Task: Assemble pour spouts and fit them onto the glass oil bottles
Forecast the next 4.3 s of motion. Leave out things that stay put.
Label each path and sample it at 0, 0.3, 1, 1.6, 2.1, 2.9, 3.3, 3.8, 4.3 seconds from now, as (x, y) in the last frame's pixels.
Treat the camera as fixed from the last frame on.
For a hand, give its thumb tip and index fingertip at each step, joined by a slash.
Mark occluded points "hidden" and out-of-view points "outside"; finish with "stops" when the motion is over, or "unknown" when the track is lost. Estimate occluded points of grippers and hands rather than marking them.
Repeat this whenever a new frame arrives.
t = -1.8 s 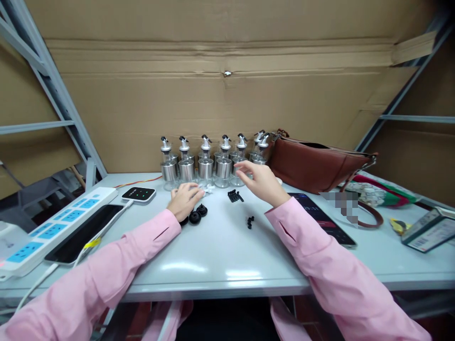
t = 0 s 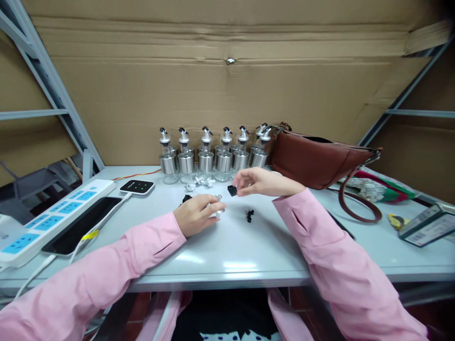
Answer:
silver pour spout body: (218, 206) (221, 203) (222, 202) (220, 199) (219, 198) (219, 197) (219, 196) (217, 191) (219, 186)
small black spout cap: hidden (250, 211) (230, 192) (226, 191) (224, 191) hidden hidden (222, 182) (225, 176)
left hand: (219, 214)/(225, 208) (216, 214)/(225, 210) (219, 217)/(226, 209) (217, 213)/(224, 204) (217, 211)/(224, 204) (216, 210)/(223, 202) (218, 210)/(223, 201) (211, 203)/(214, 184) (205, 200)/(209, 186)
right hand: (237, 199)/(234, 190) (257, 217)/(252, 211) (231, 195)/(226, 193) (226, 190)/(225, 190) (225, 192)/(223, 189) (225, 190)/(217, 192) (224, 190)/(216, 192) (223, 182)/(216, 184) (225, 174)/(220, 177)

